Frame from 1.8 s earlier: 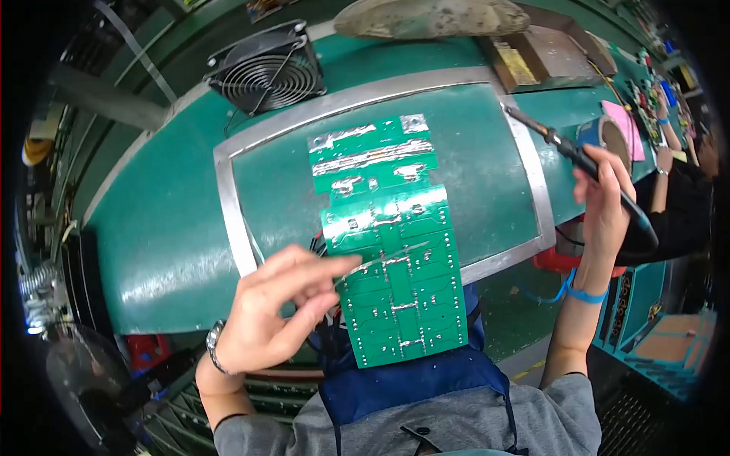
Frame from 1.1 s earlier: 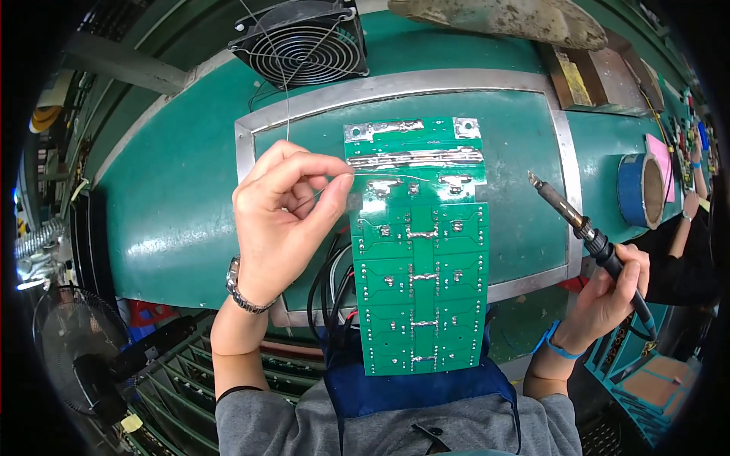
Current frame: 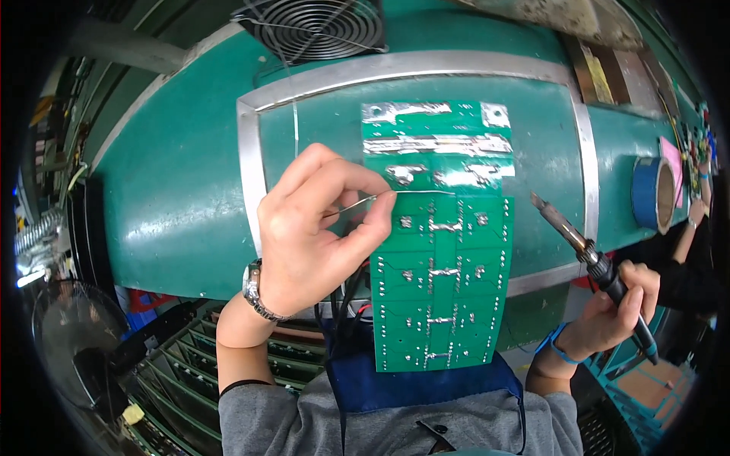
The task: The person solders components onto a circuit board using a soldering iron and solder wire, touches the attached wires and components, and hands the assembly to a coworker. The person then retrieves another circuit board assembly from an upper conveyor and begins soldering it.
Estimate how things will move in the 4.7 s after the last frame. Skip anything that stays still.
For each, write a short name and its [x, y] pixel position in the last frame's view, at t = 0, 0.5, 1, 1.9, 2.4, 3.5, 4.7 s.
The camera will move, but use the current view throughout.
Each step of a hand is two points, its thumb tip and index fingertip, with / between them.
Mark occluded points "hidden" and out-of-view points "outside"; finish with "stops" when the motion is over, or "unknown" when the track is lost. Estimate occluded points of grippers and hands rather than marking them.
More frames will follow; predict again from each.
soldering iron: [595, 264] [575, 254] [580, 263] [568, 297] [561, 316] [550, 356] [542, 384]
solder wire: [342, 210] [337, 179] [349, 175] [357, 227] [356, 243] [344, 269] [345, 293]
left hand: [376, 201]/[372, 193] [425, 221]/[434, 216] [442, 236]/[451, 230] [448, 273]/[465, 265] [447, 290]/[467, 290] [442, 330]/[468, 322] [450, 362]/[477, 356]
right hand: [639, 291]/[625, 271] [614, 272]/[603, 257] [615, 277]/[607, 260] [600, 313]/[592, 294] [592, 332]/[585, 312] [574, 373]/[571, 354] [563, 396]/[564, 381]

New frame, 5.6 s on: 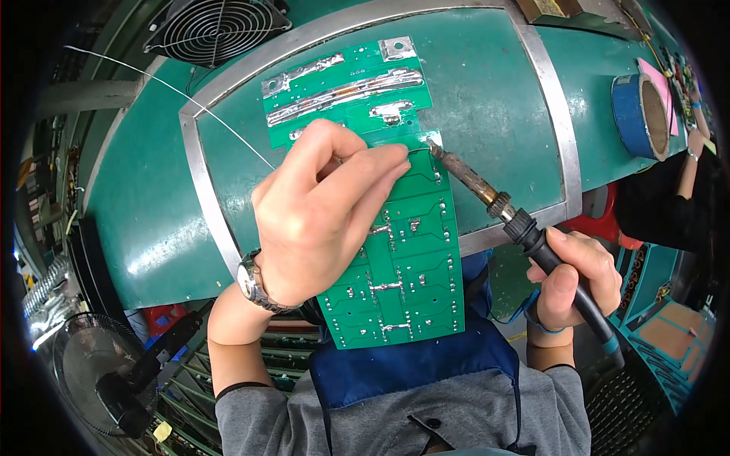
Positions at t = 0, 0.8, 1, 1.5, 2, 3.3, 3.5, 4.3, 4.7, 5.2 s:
soldering iron: [522, 229] [515, 271] [530, 285] [512, 303] [503, 325] [536, 282] [542, 280] [547, 330] [529, 339] [539, 351]
solder wire: [245, 142] [255, 172] [253, 179] [254, 180] [252, 198] [252, 207] [256, 209] [268, 234] [271, 226] [276, 266]
left hand: [389, 171]/[398, 149] [394, 207]/[408, 193] [388, 219]/[402, 205] [396, 237]/[412, 223] [394, 264]/[415, 252] [406, 234]/[416, 224] [406, 238]/[415, 225] [416, 287]/[432, 280] [421, 283]/[441, 277] [419, 310]/[440, 304]
right hand: [546, 266]/[552, 229] [530, 311]/[545, 272] [548, 336]/[560, 290] [523, 347]/[535, 308] [518, 369]/[528, 332] [569, 310]/[567, 281] [576, 309]/[572, 278] [574, 371]/[575, 331] [552, 376]/[556, 341] [560, 383]/[565, 354]

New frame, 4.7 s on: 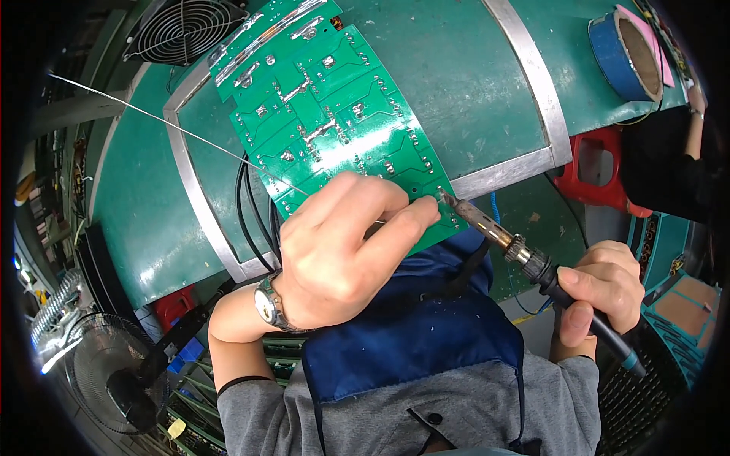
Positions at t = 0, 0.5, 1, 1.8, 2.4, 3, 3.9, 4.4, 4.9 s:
soldering iron: [536, 268] [551, 289] [543, 299] [666, 142] [613, 253] [570, 269] [671, 136] [652, 102] [590, 78]
solder wire: [251, 164] [254, 200] [262, 196] [242, 155] [277, 198] [279, 195] [246, 167] [160, 135] [209, 170]
left hand: [408, 220]/[425, 204] [409, 250]/[428, 235] [416, 249]/[441, 235] [402, 209]/[412, 190] [439, 258]/[465, 241] [441, 230]/[465, 215] [426, 446]/[444, 301] [206, 213]/[252, 191] [288, 151]/[280, 134]
right hand: [571, 310]/[569, 269] [582, 326]/[582, 290] [566, 334]/[567, 302] [675, 140]/[675, 128] [648, 294]/[635, 255] [605, 302]/[591, 269] [675, 132]/[672, 119] [661, 104]/[657, 94] [664, 134]/[637, 84]

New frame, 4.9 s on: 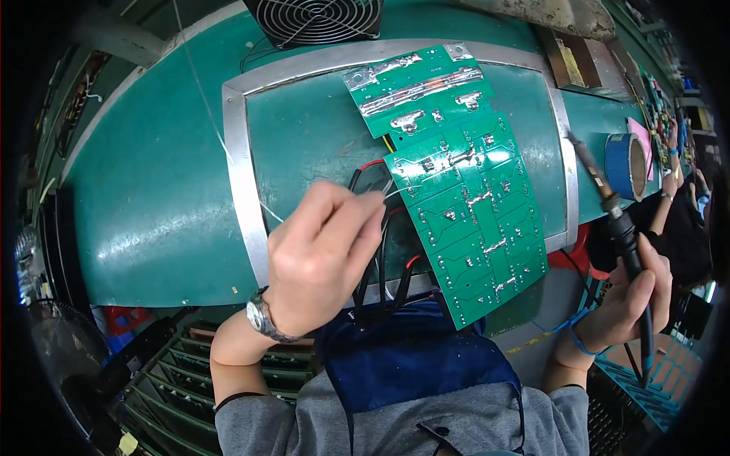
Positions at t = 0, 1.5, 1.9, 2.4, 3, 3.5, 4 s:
soldering iron: [620, 226] [478, 261] [504, 294] [487, 303] [494, 325] [493, 340] [499, 353]
solder wire: [265, 207] [256, 228] [265, 238] [268, 238] [282, 250] [295, 244] [302, 253]
left hand: [368, 213]/[374, 198] [365, 220]/[368, 209] [376, 242]/[378, 229] [388, 250]/[393, 236] [392, 272]/[406, 259] [403, 283]/[421, 270] [402, 299]/[425, 290]
right hand: [652, 274]/[645, 234] [516, 306]/[525, 260] [527, 342]/[539, 296] [513, 349]/[524, 308] [517, 372]/[528, 330] [507, 385]/[519, 347] [516, 395]/[524, 362]

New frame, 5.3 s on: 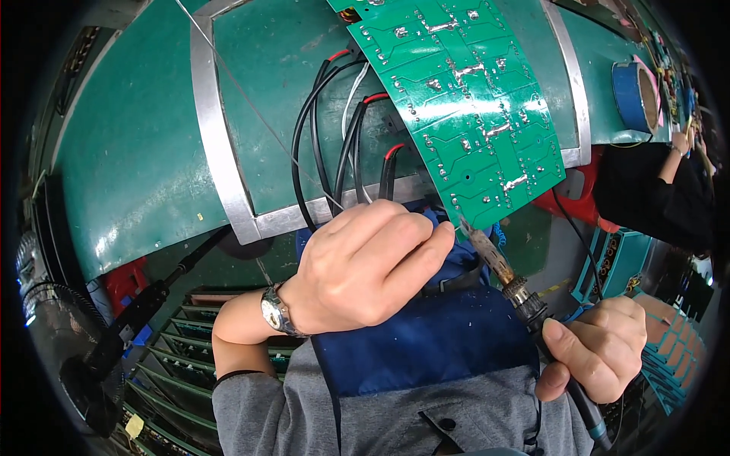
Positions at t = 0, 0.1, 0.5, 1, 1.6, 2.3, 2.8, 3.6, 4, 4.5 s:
soldering iron: [530, 310] [532, 309] [577, 212] [495, 83] [520, 102] [507, 119] [530, 150] [534, 143] [512, 164] [532, 198]
solder wire: [299, 169] [294, 169] [228, 101] [212, 92] [218, 98] [226, 96] [234, 92] [234, 96] [240, 97] [247, 114]
left hand: [404, 251]/[448, 229] [400, 248]/[443, 228] [349, 125]/[368, 98] [336, 86]/[334, 57] [337, 95]/[338, 66] [352, 112]/[356, 83] [354, 118]/[366, 92] [351, 112]/[357, 86] [365, 127]/[379, 103] [375, 155]/[390, 129]
right hand: [534, 376]/[553, 326] [537, 379]/[556, 326] [631, 291]/[620, 223] [554, 106]/[536, 83] [579, 134]/[562, 98] [573, 153]/[554, 121] [593, 183]/[570, 147] [597, 189]/[573, 144] [562, 220]/[552, 162] [585, 252]/[574, 198]

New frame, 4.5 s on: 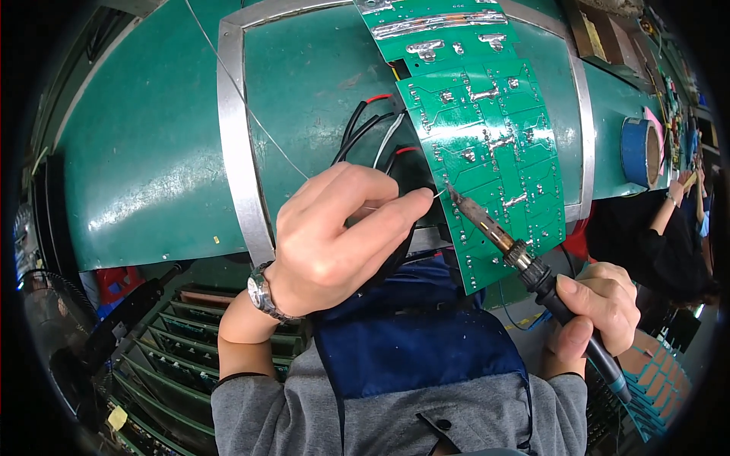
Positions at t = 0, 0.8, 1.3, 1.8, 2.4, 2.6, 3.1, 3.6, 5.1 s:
soldering iron: [536, 275] [539, 301] [533, 307] [525, 322] [527, 340] [521, 340] [527, 355] [526, 352] [652, 214]
solder wire: [283, 153] [292, 189] [302, 196] [310, 203] [315, 211] [322, 210] [326, 232] [327, 220] [344, 173]
left hand: [403, 211]/[424, 195] [413, 245]/[425, 228] [415, 245]/[429, 231] [422, 256]/[444, 246] [425, 275]/[446, 268] [423, 273]/[448, 266] [432, 295]/[445, 290] [428, 288]/[446, 284] [429, 247]/[436, 235]
right hand: [571, 324]/[570, 278] [567, 347]/[566, 306] [554, 359]/[557, 317] [538, 371]/[545, 331] [539, 388]/[547, 348] [528, 391]/[538, 351] [543, 394]/[545, 361] [532, 405]/[545, 361] [663, 235]/[662, 221]

